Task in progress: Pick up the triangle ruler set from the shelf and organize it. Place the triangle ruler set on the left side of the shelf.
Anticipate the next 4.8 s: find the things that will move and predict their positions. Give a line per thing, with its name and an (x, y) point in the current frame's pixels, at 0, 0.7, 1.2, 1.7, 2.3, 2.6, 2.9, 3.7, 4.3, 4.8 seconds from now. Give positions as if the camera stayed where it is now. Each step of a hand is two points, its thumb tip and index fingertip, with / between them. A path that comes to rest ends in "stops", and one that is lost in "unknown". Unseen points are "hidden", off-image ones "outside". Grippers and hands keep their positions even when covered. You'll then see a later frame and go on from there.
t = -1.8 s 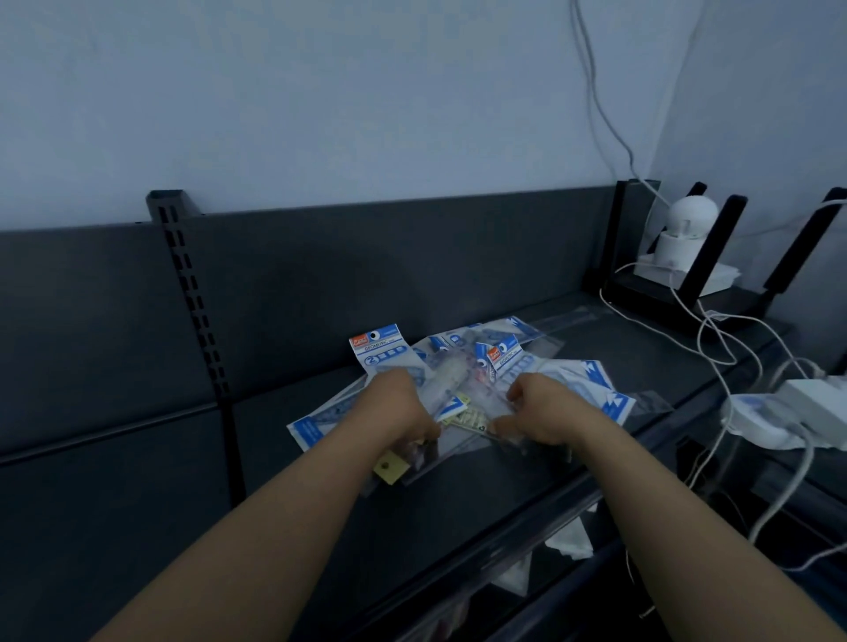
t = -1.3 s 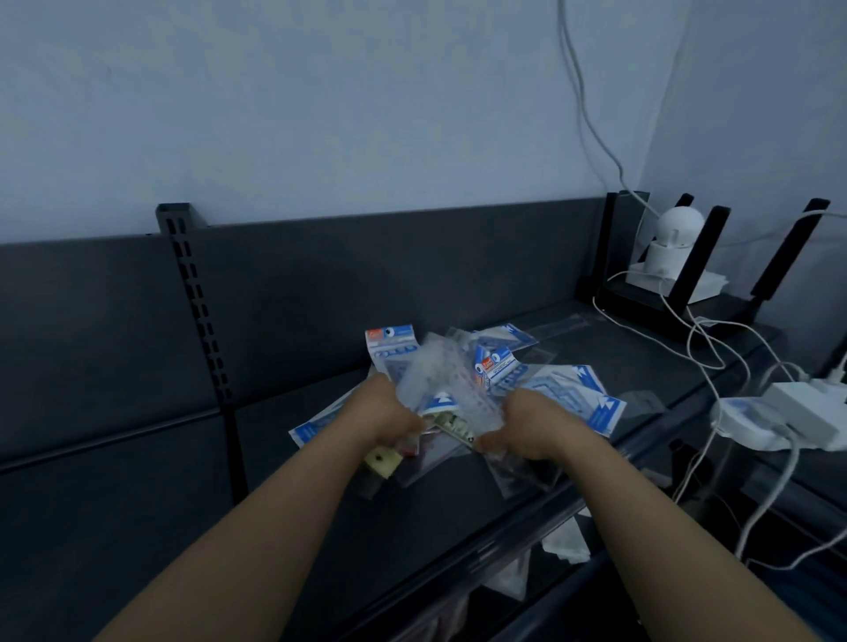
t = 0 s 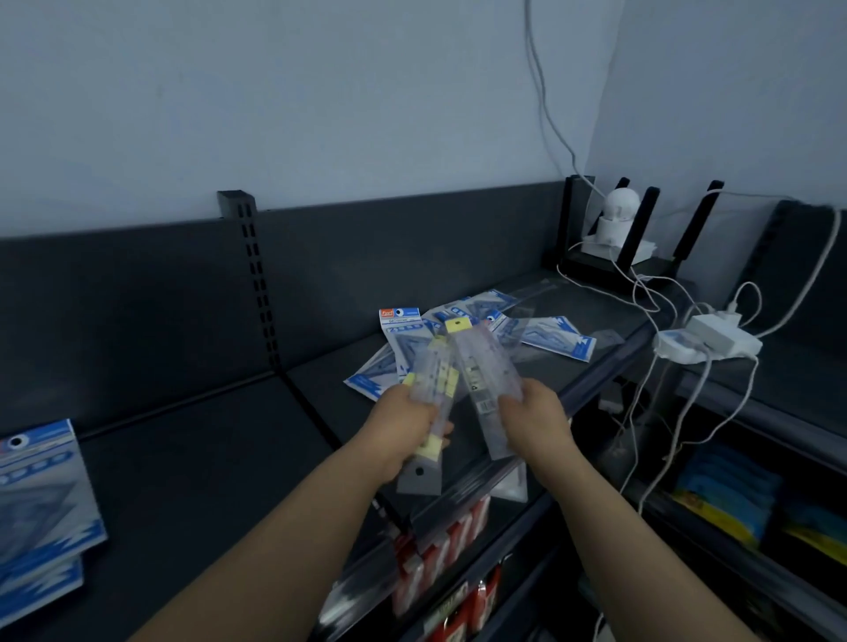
bunch of clear sleeved rulers with yellow tags: (429, 413) (168, 469) hidden hidden hidden hidden hidden hidden hidden hidden
bunch of clear sleeved rulers with yellow tags: (487, 387) (217, 411) outside hidden hidden hidden hidden hidden hidden hidden
left hand: (436, 413)/(445, 401) (223, 431)/(191, 424) outside unknown
right hand: (506, 395)/(499, 399) (260, 405)/(261, 425) outside unknown

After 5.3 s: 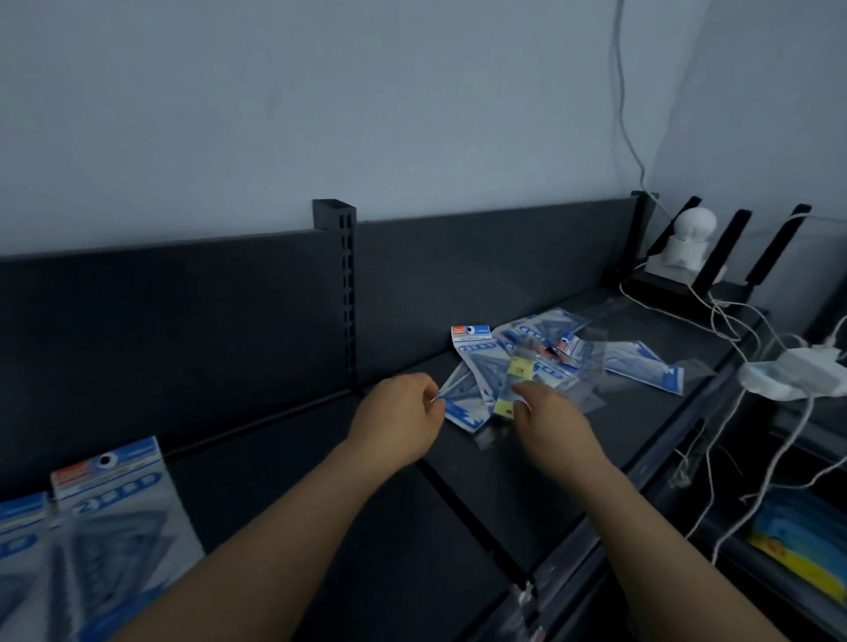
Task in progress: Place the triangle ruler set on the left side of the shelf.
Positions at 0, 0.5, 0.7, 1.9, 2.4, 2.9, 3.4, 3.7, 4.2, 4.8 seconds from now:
bunch of blue triangle ruler packs: (484, 361) (498, 363) (483, 357) (458, 353) (464, 384) (436, 371) (447, 365) (490, 359) (523, 366) (437, 369)
blue triangle ruler pack: hidden (523, 383) (523, 383) (509, 409) (511, 382) (547, 394) (565, 384) (572, 385) (580, 379) (495, 369)
left hand: (441, 395)/(438, 396) (526, 378)/(457, 361) (499, 383)/(459, 371) (453, 378)/(453, 379) (475, 420)/(465, 403) (437, 399)/(423, 384) (451, 395)/(428, 377) (496, 392)/(480, 377) (526, 394)/(501, 375) (454, 390)/(440, 372)
right hand: (521, 403)/(514, 395) (554, 380)/(557, 391) (561, 376)/(564, 385) (517, 387)/(522, 381) (514, 399)/(524, 400) (554, 384)/(549, 394) (575, 383)/(563, 378) (583, 382)/(572, 381) (583, 373)/(576, 372) (491, 368)/(488, 366)

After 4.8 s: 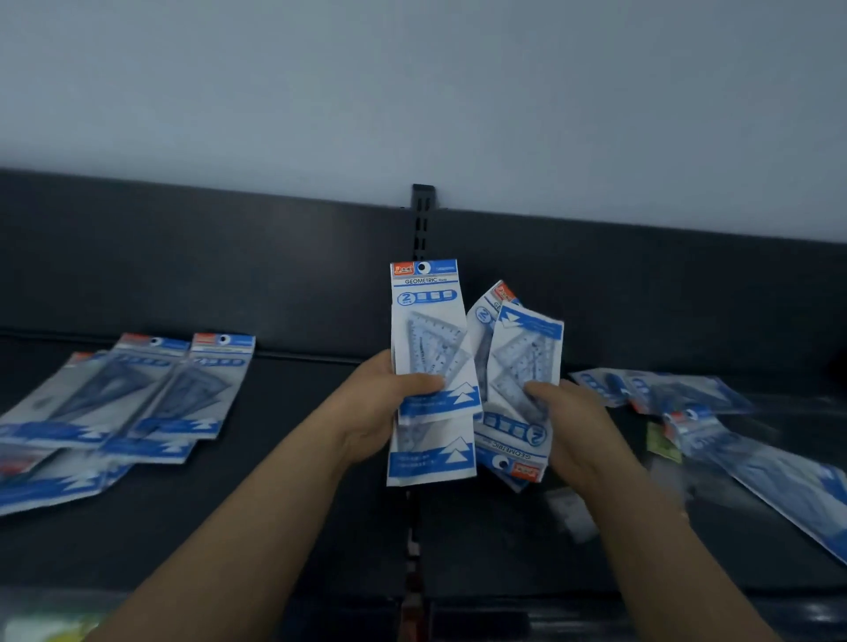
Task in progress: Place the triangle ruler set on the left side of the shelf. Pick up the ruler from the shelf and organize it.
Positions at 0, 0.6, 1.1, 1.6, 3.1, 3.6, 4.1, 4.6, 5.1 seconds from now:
bunch of blue triangle ruler packs: (433, 357) (75, 372) (36, 386) (46, 398) hidden hidden hidden hidden hidden
blue triangle ruler pack: (519, 392) (287, 381) (270, 408) (261, 416) hidden hidden hidden hidden hidden
blue triangle ruler pack: hidden hidden hidden hidden (551, 441) (595, 431) (578, 415) (602, 424) (571, 410)
blue triangle ruler pack: (774, 483) hidden hidden hidden (760, 476) (726, 481) (766, 462) (746, 453) (695, 415)
left hand: (444, 386)/(445, 365) (86, 406)/(85, 377) (34, 399)/(27, 389) (49, 364)/(70, 344) (568, 448)/(541, 415) (613, 425)/(589, 400) (585, 403)/(562, 383) (605, 415)/(593, 401) (565, 402)/(559, 390)
right hand: (519, 391)/(514, 386) (203, 364)/(205, 360) (158, 373)/(172, 362) (146, 380)/(172, 363) (734, 482)/(738, 473) (706, 483)/(754, 471) (788, 455)/(794, 457) (770, 456)/(775, 455) (708, 418)/(707, 414)

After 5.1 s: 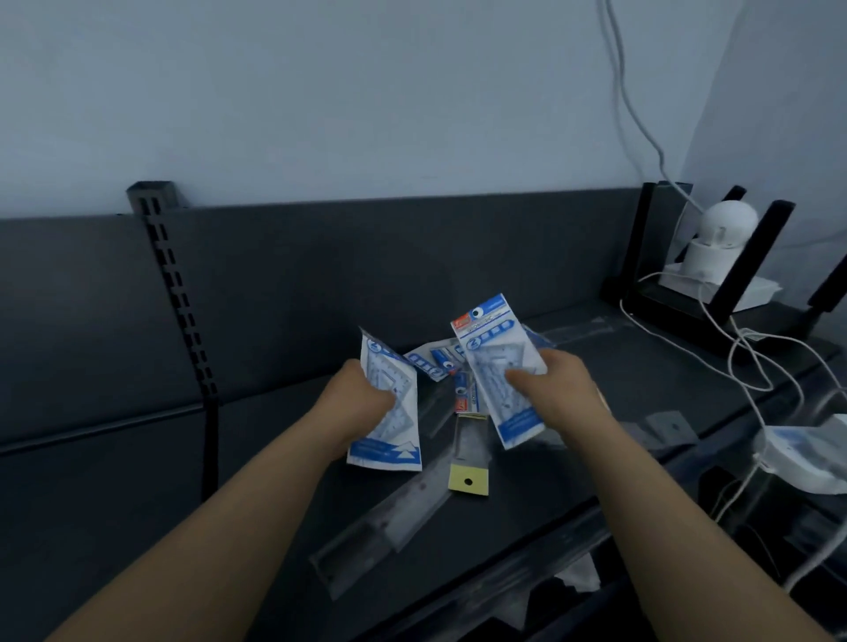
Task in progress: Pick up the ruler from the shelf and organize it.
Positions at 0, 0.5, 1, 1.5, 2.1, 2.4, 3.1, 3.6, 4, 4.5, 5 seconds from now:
blue triangle ruler pack: (389, 404) (245, 413) outside outside outside hidden hidden hidden hidden hidden hidden
blue triangle ruler pack: (502, 371) (334, 397) outside outside outside outside hidden hidden hidden hidden hidden
bunch of long clear sleeved rulers: (390, 527) (390, 527) (390, 527) (390, 527) (390, 527) (390, 527) (389, 488) (340, 458) (370, 408) (403, 414) (388, 434)
blue triangle ruler pack: (479, 394) (479, 394) (479, 394) (479, 394) (479, 394) (479, 394) (479, 394) (513, 391) (520, 396) (520, 396) (577, 397)
clear sleeved ruler: hidden hidden hidden hidden (569, 448) (569, 448) (587, 440) (593, 433) (479, 440) (493, 469) (505, 441)
left hand: (387, 394)/(384, 382) (254, 409)/(251, 393) outside outside outside/(8, 469) (326, 527)/(317, 496) (400, 477)/(390, 465) (334, 452)/(338, 460) (355, 405)/(359, 398) (398, 419)/(392, 414) (439, 446)/(405, 400)
right hand: (510, 371)/(509, 367) (331, 404)/(333, 396) outside outside (86, 507)/(150, 444) (399, 470)/(410, 430) (531, 448)/(534, 434) (520, 388)/(501, 375) (458, 427)/(432, 418) (446, 471)/(417, 446) (536, 412)/(542, 427)

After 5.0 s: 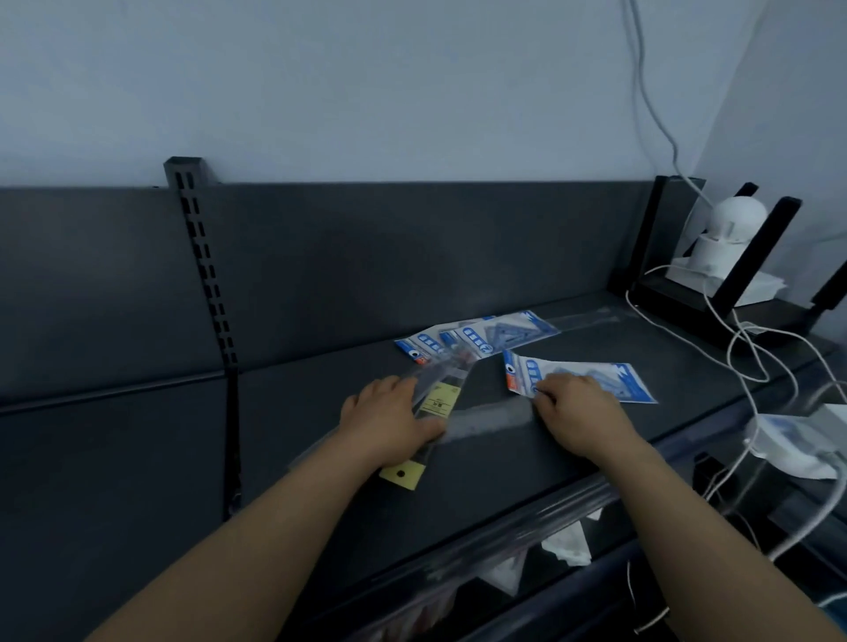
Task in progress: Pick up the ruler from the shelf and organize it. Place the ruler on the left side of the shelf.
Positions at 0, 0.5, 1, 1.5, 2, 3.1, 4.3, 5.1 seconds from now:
bunch of long clear sleeved rulers: (397, 410) (404, 404) (404, 404) (411, 397) (389, 427) (360, 462) (386, 448) (381, 428)
short sleeved ruler with yellow tag: (425, 432) (425, 432) (425, 432) (425, 432) (392, 434) (394, 460) (442, 467) (465, 455)
blue triangle ruler pack: (580, 379) (589, 399) stops
clear sleeved ruler: (510, 416) (497, 364) (497, 364) (497, 364) hidden hidden hidden hidden
clear sleeved ruler: (585, 319) (585, 319) (593, 329) (558, 338) (527, 363) (439, 407) hidden hidden
left hand: (447, 418)/(416, 376) (456, 381)/(445, 345) (483, 360)/(481, 339) (458, 365)/(443, 334) (420, 413)/(394, 389) (387, 453)/(357, 416) (422, 424)/(403, 405) (413, 391)/(397, 367)
right hand: (540, 392)/(545, 407) (562, 354)/(550, 343) (581, 343)/(571, 334) (551, 353)/(534, 349) (537, 367)/(527, 360) (442, 425)/(443, 403) (448, 425)/(435, 402) (442, 400)/(431, 371)

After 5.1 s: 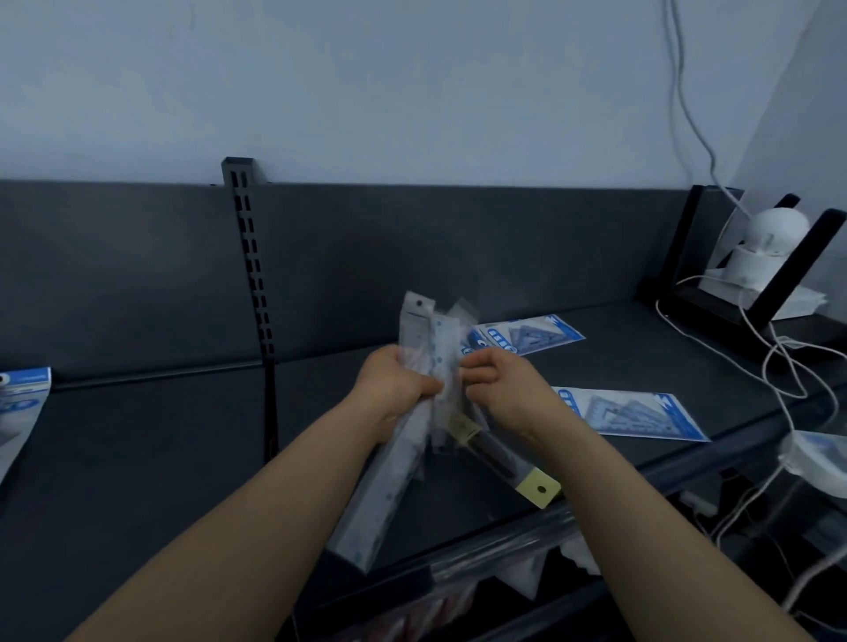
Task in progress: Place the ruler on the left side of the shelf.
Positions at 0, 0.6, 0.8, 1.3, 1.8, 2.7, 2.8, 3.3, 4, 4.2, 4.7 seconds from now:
bunch of long clear sleeved rulers: (406, 424) (345, 421) (348, 422) (315, 424) (5, 478) hidden hidden hidden hidden hidden hidden
short sleeved ruler with yellow tag: (492, 453) (484, 450) (477, 422) (392, 399) (99, 412) hidden hidden hidden hidden hidden hidden
left hand: (443, 387)/(427, 363) (380, 377)/(378, 366) (381, 381)/(380, 373) (339, 370)/(342, 361) (26, 395)/(33, 377) unknown
right hand: (471, 398)/(461, 370) (456, 444)/(474, 431) (464, 426)/(476, 416) (379, 389)/(375, 371) (56, 420)/(74, 378) unknown

